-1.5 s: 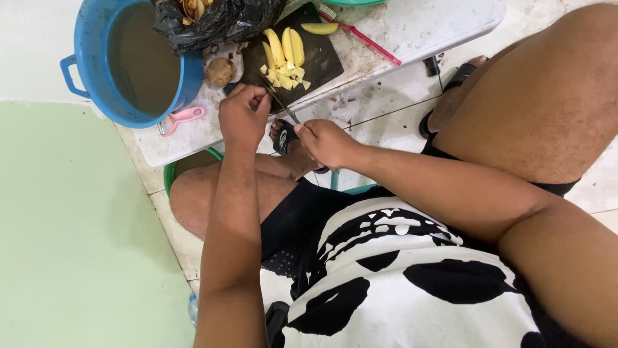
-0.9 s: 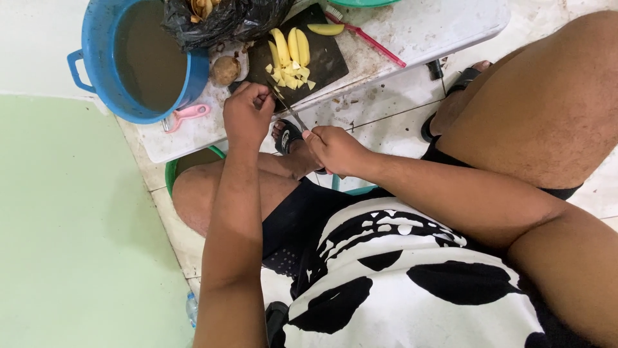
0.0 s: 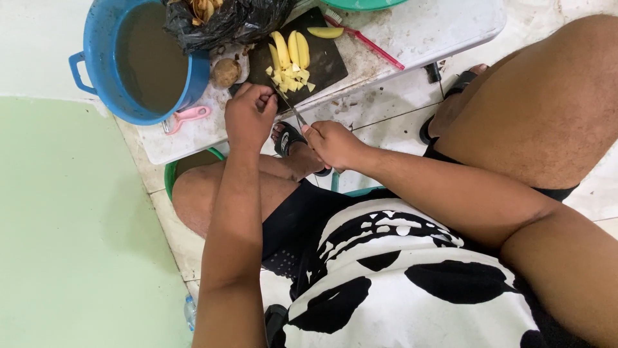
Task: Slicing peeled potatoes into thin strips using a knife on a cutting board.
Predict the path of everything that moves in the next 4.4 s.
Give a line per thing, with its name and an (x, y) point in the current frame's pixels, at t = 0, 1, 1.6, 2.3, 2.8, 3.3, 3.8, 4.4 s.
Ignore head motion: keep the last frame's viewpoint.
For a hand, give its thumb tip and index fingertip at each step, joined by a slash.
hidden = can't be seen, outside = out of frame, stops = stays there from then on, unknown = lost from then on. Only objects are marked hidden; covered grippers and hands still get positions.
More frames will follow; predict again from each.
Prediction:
kitchen knife: (294, 111) (307, 93) (318, 90) (330, 53) (322, 74) (312, 74) (311, 73) (311, 90)
peeled potato wedge: hidden hidden hidden (275, 27) (241, 37) (266, 46) (257, 48) (241, 54)
left hand: (274, 100)/(271, 96) (277, 85)/(270, 76) (301, 88)/(296, 67) (284, 38)/(271, 38) (246, 48)/(240, 49) (268, 52)/(268, 48) (251, 53)/(258, 51) (232, 57)/(240, 55)
right hand: (308, 129)/(311, 150) (319, 106)/(325, 125) (326, 110)/(341, 108) (341, 81)/(356, 85) (327, 98)/(339, 108) (325, 103)/(336, 117) (322, 104)/(329, 117) (326, 114)/(339, 126)

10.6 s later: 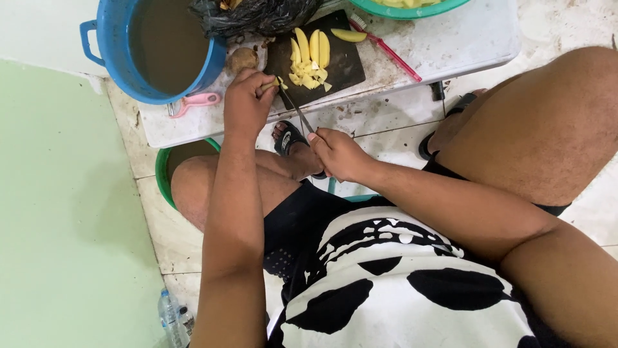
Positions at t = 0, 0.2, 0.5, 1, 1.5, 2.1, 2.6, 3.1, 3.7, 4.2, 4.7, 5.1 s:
right hand: (316, 138)/(314, 154) (314, 138)/(312, 155) (310, 134)/(310, 149) (315, 133)/(313, 150) (311, 137)/(309, 154) (311, 130)/(309, 149) (310, 138)/(310, 157) (305, 126)/(305, 145) (310, 137)/(310, 155) (303, 119)/(303, 139) (310, 136)/(309, 154) (308, 132)/(307, 149)

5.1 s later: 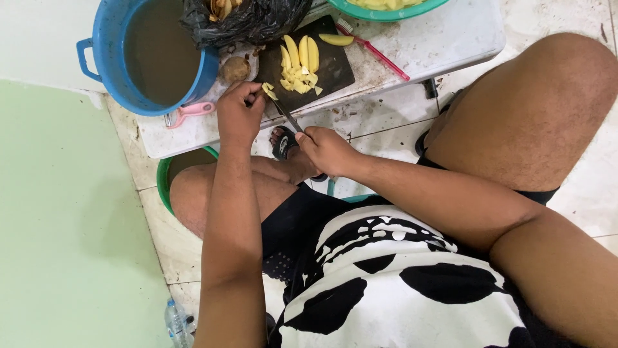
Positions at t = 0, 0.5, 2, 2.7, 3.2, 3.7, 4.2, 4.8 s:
kitchen knife: (291, 119) (291, 110) (294, 110) (299, 109) (300, 106) stops
peeled potato wedge: (260, 92) (261, 90) (262, 90) (269, 96) (277, 101) (274, 97) (280, 99) (268, 99)
left hand: (259, 95)/(259, 86) (261, 95)/(258, 87) (261, 94)/(256, 82) (271, 103)/(274, 79) (277, 108)/(281, 87) (275, 104)/(273, 73) (280, 107)/(282, 84) (269, 104)/(265, 74)
right hand: (303, 135)/(304, 152) (302, 123)/(302, 144) (309, 128)/(305, 144) (306, 123)/(312, 135) (307, 120)/(313, 129) (307, 119)/(316, 121) (310, 120)/(319, 121) (311, 121)/(323, 120)

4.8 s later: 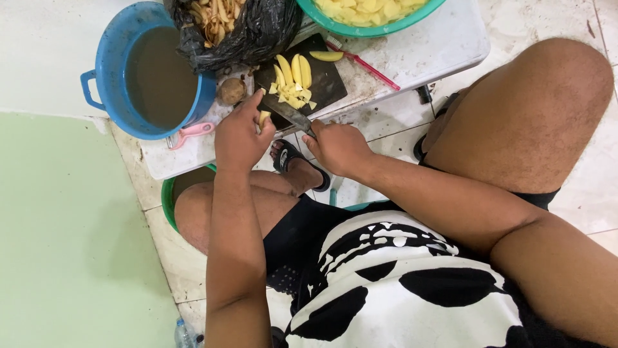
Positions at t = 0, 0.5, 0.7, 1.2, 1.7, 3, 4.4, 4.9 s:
kitchen knife: (295, 118) (293, 117) (293, 119) (280, 137) (295, 126) (289, 133) stops
peeled potato wedge: (264, 117) (275, 123) (274, 120) (247, 112) (252, 108) (258, 109) stops
left hand: (265, 122)/(260, 93) (278, 130)/(279, 106) (271, 127)/(273, 98) (247, 117)/(243, 107) (253, 111)/(249, 100) (261, 112)/(257, 103) stops
right hand: (307, 135)/(319, 133) (306, 138)/(318, 135) (306, 137)/(318, 137) (304, 156)/(303, 172) (315, 146)/(310, 159) (306, 151)/(309, 168) stops

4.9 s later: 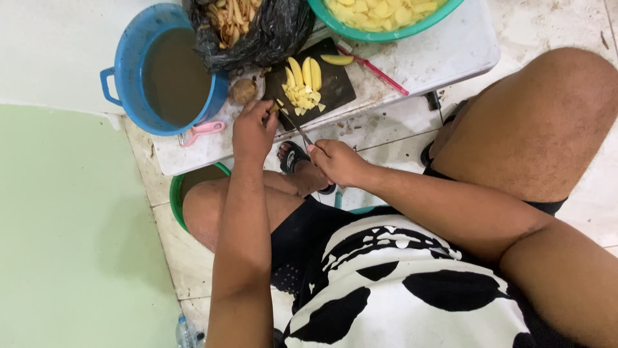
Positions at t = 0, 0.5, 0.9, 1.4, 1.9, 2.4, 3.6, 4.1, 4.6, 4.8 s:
right hand: (317, 150)/(317, 166) (314, 142)/(309, 157) (320, 152)/(316, 166) (318, 151)/(314, 166) (313, 145)/(307, 159) (319, 151)/(312, 163) (315, 147)/(307, 160) (318, 153)/(314, 167) (315, 149)/(307, 162) (311, 145)/(306, 156)

